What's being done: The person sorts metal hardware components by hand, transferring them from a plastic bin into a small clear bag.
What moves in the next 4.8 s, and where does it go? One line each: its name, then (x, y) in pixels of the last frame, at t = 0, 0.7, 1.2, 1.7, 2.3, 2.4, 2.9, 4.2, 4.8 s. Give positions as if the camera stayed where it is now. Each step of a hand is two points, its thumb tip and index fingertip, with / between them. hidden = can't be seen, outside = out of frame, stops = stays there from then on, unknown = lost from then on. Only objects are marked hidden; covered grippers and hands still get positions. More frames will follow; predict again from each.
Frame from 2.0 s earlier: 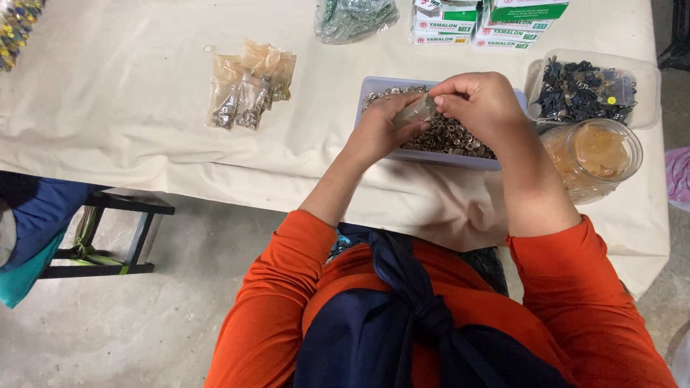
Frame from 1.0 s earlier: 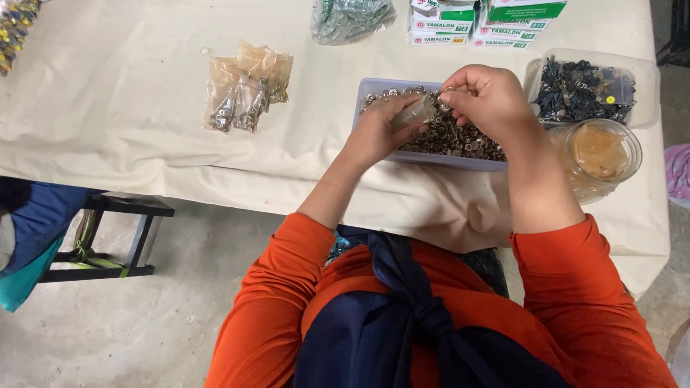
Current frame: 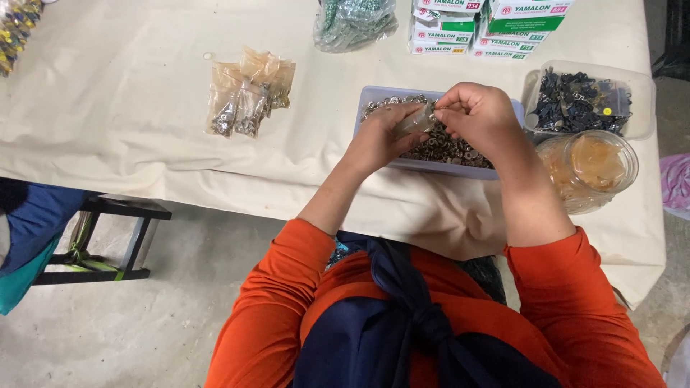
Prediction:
right hand: (443, 116)/(438, 111) (448, 113)/(441, 107) (463, 124)/(456, 118) (462, 114)/(458, 108) (445, 113)/(440, 107) (443, 115)/(438, 109) (448, 111)/(442, 102) (449, 110)/(441, 97) (456, 109)/(443, 100)

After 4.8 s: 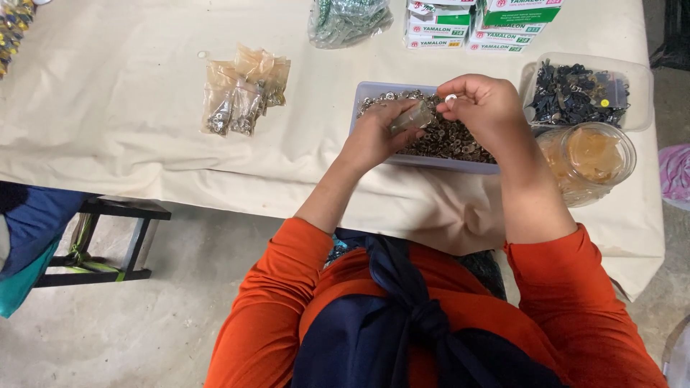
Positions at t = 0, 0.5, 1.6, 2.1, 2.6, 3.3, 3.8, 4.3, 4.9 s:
right hand: (452, 103)/(438, 94) (437, 112)/(423, 102) (434, 105)/(430, 103) (435, 103)/(430, 101) (453, 135)/(452, 126) (452, 98)/(447, 93) (436, 105)/(431, 101) (436, 114)/(427, 103) (434, 111)/(426, 106)

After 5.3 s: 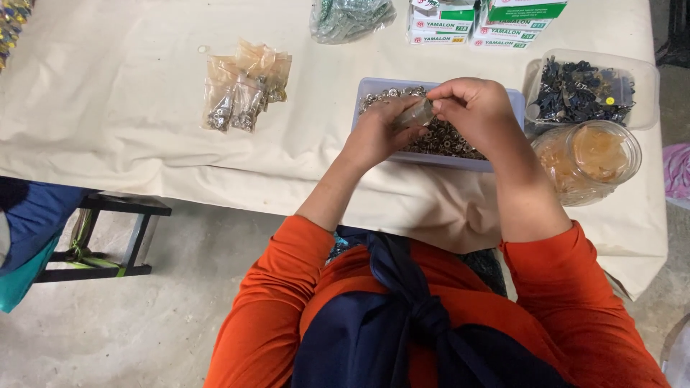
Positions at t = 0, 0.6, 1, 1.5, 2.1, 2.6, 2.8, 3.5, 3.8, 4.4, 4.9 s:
right hand: (436, 102)/(427, 98) (442, 124)/(441, 121) (448, 107)/(442, 100) (461, 142)/(466, 131) (455, 117)/(453, 110) (447, 112)/(440, 107) (449, 110)/(442, 102) (437, 105)/(425, 99) (440, 101)/(431, 99) (442, 138)/(441, 123) (461, 107)/(458, 103)

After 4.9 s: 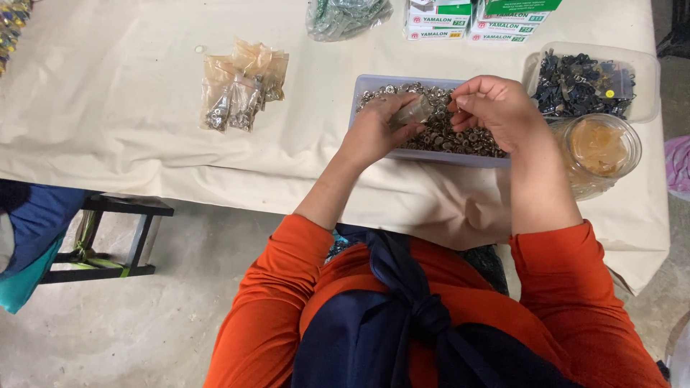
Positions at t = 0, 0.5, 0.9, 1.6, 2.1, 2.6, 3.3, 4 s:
left hand: (423, 128)/(418, 94) (421, 128)/(418, 96) (422, 128)/(422, 97) (423, 127)/(418, 92) (425, 127)/(420, 92) (423, 128)/(420, 97) (419, 126)/(419, 93) (423, 134)/(425, 122)
right hand: (459, 102)/(455, 97) (456, 97)/(445, 87) (435, 96)/(423, 93) (431, 133)/(428, 119) (447, 116)/(445, 114) (430, 102)/(425, 96) (434, 113)/(427, 112) (426, 99)/(418, 97)

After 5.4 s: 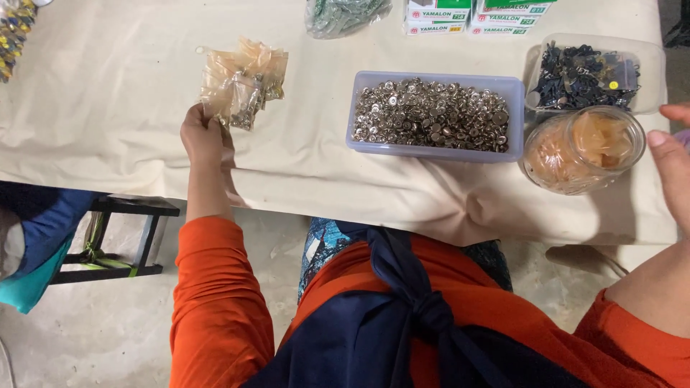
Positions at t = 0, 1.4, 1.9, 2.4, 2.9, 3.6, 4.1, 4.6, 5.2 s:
small clear amber plastic bag: hidden (621, 104) (456, 120) (429, 123) (428, 141) (435, 149) (425, 190) (441, 173) (445, 153)
left hand: (208, 126)/(211, 110) (399, 132)/(402, 94) (444, 128)/(447, 120) (408, 114)/(419, 113) (433, 138)/(426, 133) (426, 163)/(436, 130) (447, 171)/(457, 162) (437, 185)/(453, 145) (416, 162)/(418, 159)

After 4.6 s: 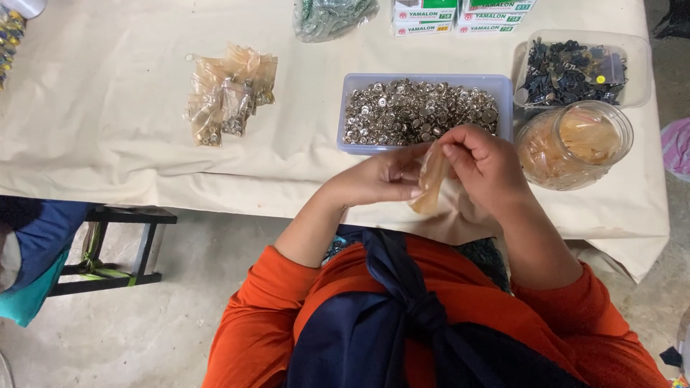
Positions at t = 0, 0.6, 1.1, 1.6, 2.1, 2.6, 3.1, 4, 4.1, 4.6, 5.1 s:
small clear amber plastic bag: (430, 177) (435, 156) (393, 192) (393, 189) (368, 146) (387, 87) (406, 105) stops
left hand: (426, 189)/(441, 149) (406, 166)/(408, 163) (414, 184)/(422, 173) (410, 198)/(421, 180) (384, 152)/(394, 129) (396, 93)/(390, 66) (417, 117)/(414, 87) (416, 122)/(413, 92) stops
right hand: (442, 147)/(438, 148) (460, 132)/(463, 133) (420, 181)/(408, 171) (416, 184)/(403, 186) (424, 107)/(413, 107) (418, 109)/(399, 109) (447, 100)/(443, 90) (450, 86)/(437, 79) (443, 93)/(433, 80) (424, 98)/(420, 94) (430, 99)/(420, 90)

